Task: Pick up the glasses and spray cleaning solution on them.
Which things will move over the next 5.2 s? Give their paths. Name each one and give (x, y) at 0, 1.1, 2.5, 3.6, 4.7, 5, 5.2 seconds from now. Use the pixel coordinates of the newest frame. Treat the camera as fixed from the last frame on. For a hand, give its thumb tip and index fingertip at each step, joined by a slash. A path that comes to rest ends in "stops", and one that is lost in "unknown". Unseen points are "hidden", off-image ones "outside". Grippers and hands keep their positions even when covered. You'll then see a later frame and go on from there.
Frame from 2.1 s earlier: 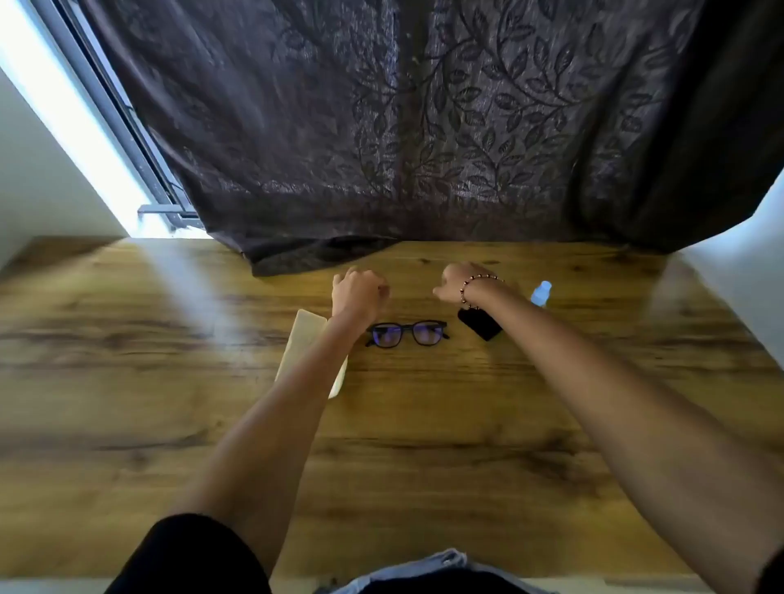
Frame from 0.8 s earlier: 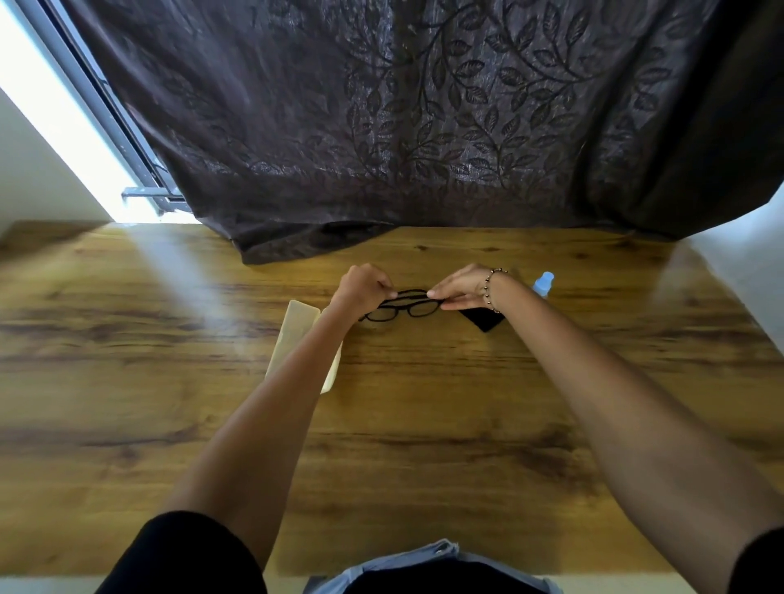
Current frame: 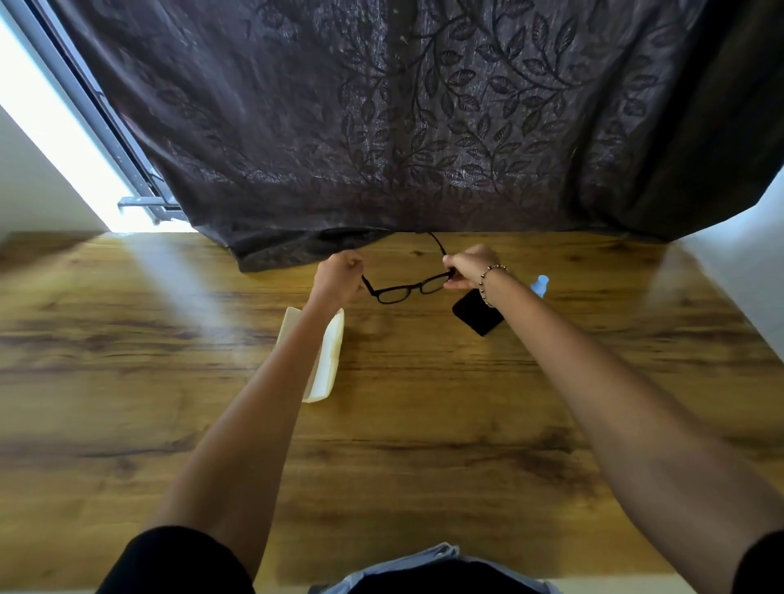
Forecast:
black-framed glasses: (413, 288) (439, 251) (439, 265) (437, 267) stops
small spray bottle with blue top: (538, 290) (538, 290) (438, 288) (450, 284) (452, 291) (478, 283) (481, 282)
left hand: (358, 262)/(365, 260) (400, 262)/(398, 256) (388, 277)/(395, 280) (381, 282)/(391, 280) stops
right hand: (441, 262)/(447, 266) (504, 266)/(515, 254) (426, 301)/(425, 254) (442, 295)/(436, 251) (444, 299)/(444, 257) (461, 290)/(466, 243) (477, 297)/(471, 243)

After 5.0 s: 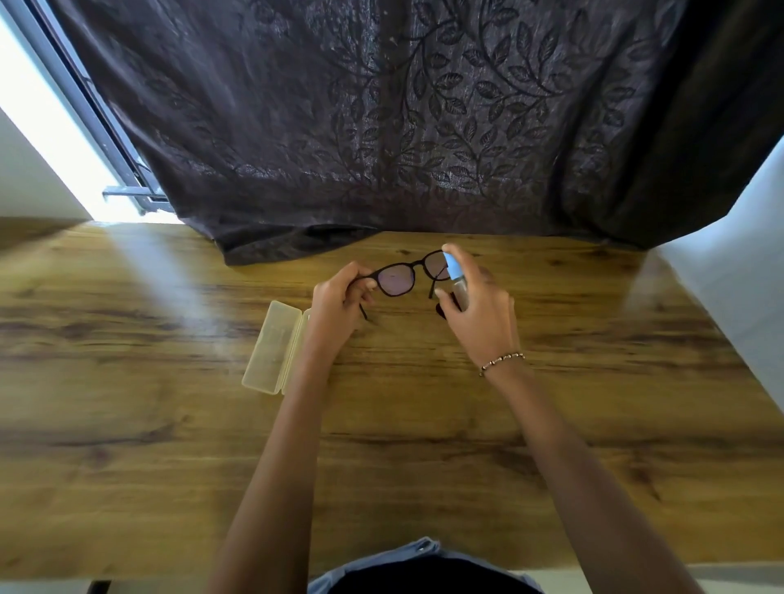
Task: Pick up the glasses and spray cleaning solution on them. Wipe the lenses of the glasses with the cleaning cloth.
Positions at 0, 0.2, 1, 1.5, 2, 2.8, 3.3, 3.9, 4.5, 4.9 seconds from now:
small spray bottle with blue top: (458, 280) (461, 280) (455, 290) (452, 284) (510, 282) (543, 313) (538, 318) stops
black cleaning cloth: (441, 309) (441, 309) (441, 309) (441, 309) (441, 309) (441, 309) (463, 307) (443, 268) (397, 269) (398, 260)
right hand: (442, 287)/(448, 242) (458, 295)/(453, 242) (453, 299)/(449, 257) (450, 294)/(447, 248) (499, 291)/(518, 251) (524, 303)/(558, 290) (469, 311)/(496, 308) (437, 277)/(449, 257) (404, 293)/(400, 273) (402, 291)/(400, 265)

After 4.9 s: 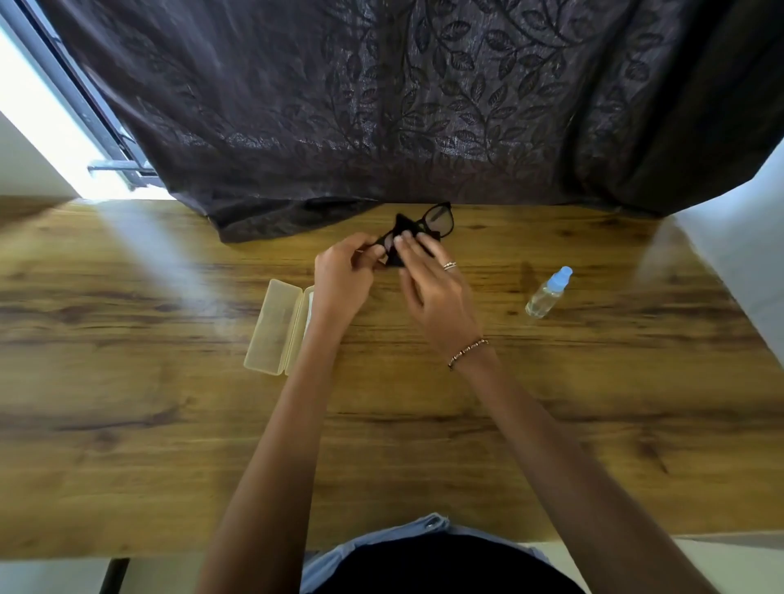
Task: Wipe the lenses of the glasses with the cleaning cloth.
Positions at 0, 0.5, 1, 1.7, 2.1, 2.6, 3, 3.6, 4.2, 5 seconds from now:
black-framed glasses: (416, 227) (415, 217) (419, 210) (413, 210) (411, 210) (419, 204) (404, 196) (405, 230) (416, 239) (409, 251)
black cleaning cloth: (404, 238) (400, 248) (391, 232) (397, 242) (395, 256) (404, 234) (401, 232) (485, 224) (448, 244) (448, 250)
left hand: (375, 245)/(379, 243) (371, 236)/(374, 232) (370, 232)/(377, 229) (363, 231)/(372, 229) (362, 231)/(370, 226) (368, 224)/(380, 220) (353, 215)/(362, 212) (351, 251)/(359, 244) (362, 261)/(374, 259) (411, 249)/(414, 264)
right hand: (406, 267)/(404, 240) (405, 263)/(406, 237) (397, 248)/(396, 219) (404, 250)/(402, 223) (403, 258)/(397, 233) (409, 235)/(401, 209) (401, 237)/(397, 207) (491, 207)/(485, 191) (450, 247)/(444, 224) (438, 262)/(431, 230)

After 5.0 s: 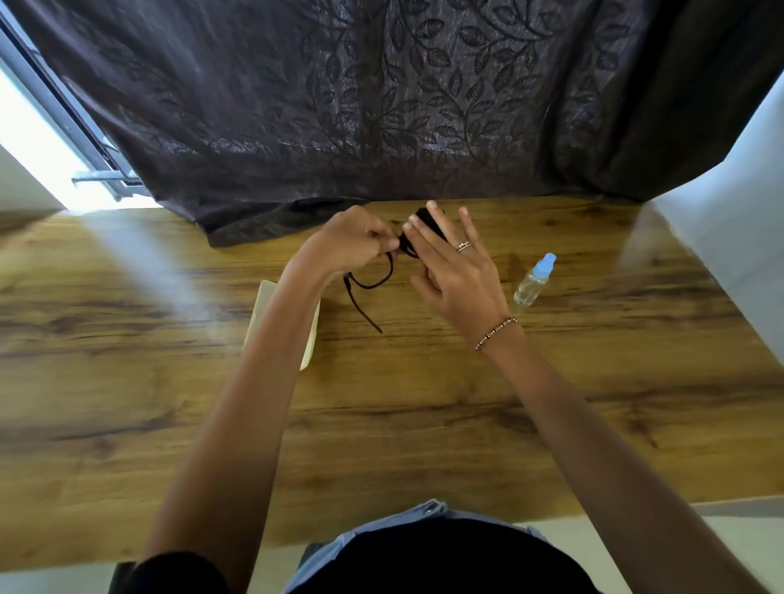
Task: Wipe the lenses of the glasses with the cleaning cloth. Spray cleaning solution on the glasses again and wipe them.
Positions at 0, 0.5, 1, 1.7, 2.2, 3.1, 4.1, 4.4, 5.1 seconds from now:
black-framed glasses: (396, 244) (380, 239) (392, 241) (378, 237) (371, 252) (371, 249) (381, 217) (396, 204) (390, 246)
black cleaning cloth: (423, 228) (407, 242) (425, 231) (424, 235) (400, 255) (400, 235) (409, 217) (447, 200) (430, 286)
left hand: (398, 242)/(401, 256) (375, 228)/(385, 235) (388, 228)/(395, 234) (371, 222)/(381, 232) (372, 231)/(380, 235) (368, 236)/(375, 246) (385, 215)/(393, 202) (364, 202)/(364, 190) (349, 233)/(341, 227)
right hand: (424, 253)/(415, 222) (421, 259)/(416, 229) (416, 255)/(412, 225) (423, 253)/(418, 225) (392, 280)/(384, 248) (422, 248)/(415, 221) (413, 216)/(400, 203) (440, 189)/(430, 181) (468, 279)/(472, 276)

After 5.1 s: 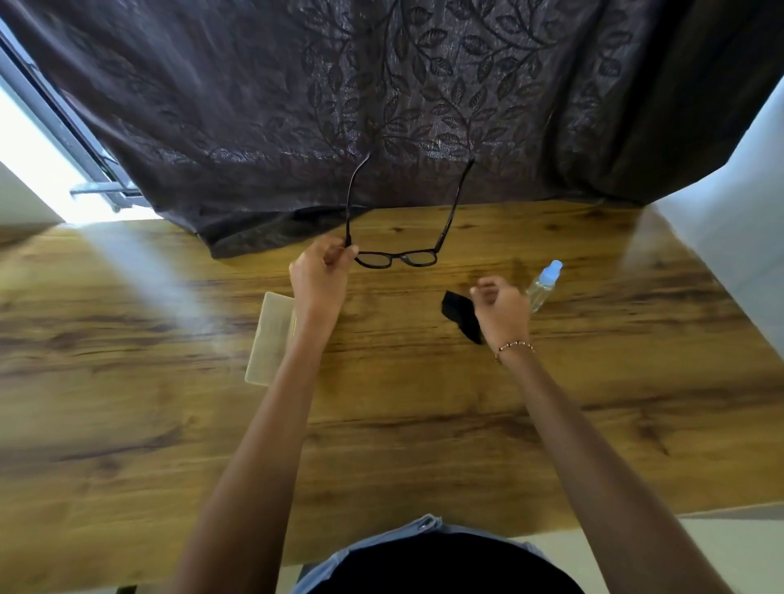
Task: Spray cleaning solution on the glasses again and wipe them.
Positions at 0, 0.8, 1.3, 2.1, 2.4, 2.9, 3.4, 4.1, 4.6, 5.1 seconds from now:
black-framed glasses: (396, 256) (409, 246) (420, 248) (417, 246) (418, 245) (417, 247) (410, 250) (407, 252) (409, 254) (412, 258)
small spray bottle with blue top: (544, 285) (516, 286) (411, 273) (415, 268) (411, 270) (413, 269) (459, 267) (512, 273) (531, 288) (528, 291)
left hand: (355, 244)/(346, 238) (361, 243)/(360, 243) (364, 252)/(366, 242) (365, 249)/(365, 245) (365, 249)/(365, 243) (362, 250)/(364, 248) (363, 251)/(362, 251) (360, 252)/(360, 254) (363, 255)/(363, 256) (363, 258)/(364, 258)
right hand: (475, 287)/(478, 284) (505, 279)/(523, 253) (396, 282)/(395, 240) (409, 281)/(404, 230) (406, 282)/(399, 236) (405, 273)/(400, 234) (445, 280)/(451, 234) (499, 280)/(522, 236) (510, 293)/(538, 273) (455, 315)/(472, 293)

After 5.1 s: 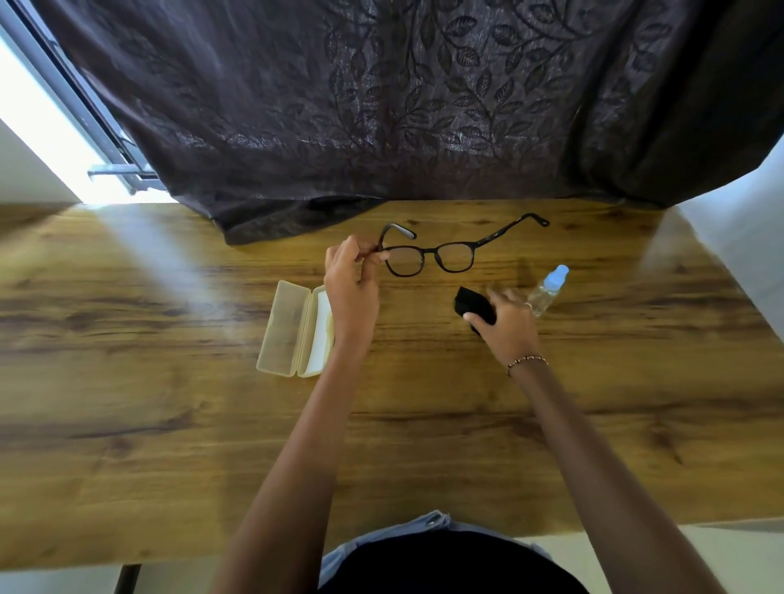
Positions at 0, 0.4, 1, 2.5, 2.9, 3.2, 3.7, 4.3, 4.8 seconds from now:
black-framed glasses: (430, 252) (433, 256) (441, 257) (439, 259) (435, 256) (438, 262) (422, 272) (418, 274) (413, 277)
black cleaning cloth: (474, 307) (443, 306) (429, 277) (417, 292) (470, 283) (470, 277) (449, 269) (456, 272) (433, 280)
left hand: (380, 250)/(381, 251) (383, 255)/(385, 254) (393, 254)/(394, 255) (385, 259)/(394, 260) (385, 250)/(386, 257) (390, 251)/(391, 252) (430, 262)/(430, 278) (422, 266)/(421, 275) (409, 264)/(415, 280)
right hand: (469, 311)/(487, 290) (437, 299)/(436, 286) (427, 262)/(426, 255) (417, 264)/(414, 263) (479, 265)/(476, 255) (465, 284)/(466, 262) (455, 281)/(454, 270) (462, 299)/(458, 268) (440, 306)/(431, 273)

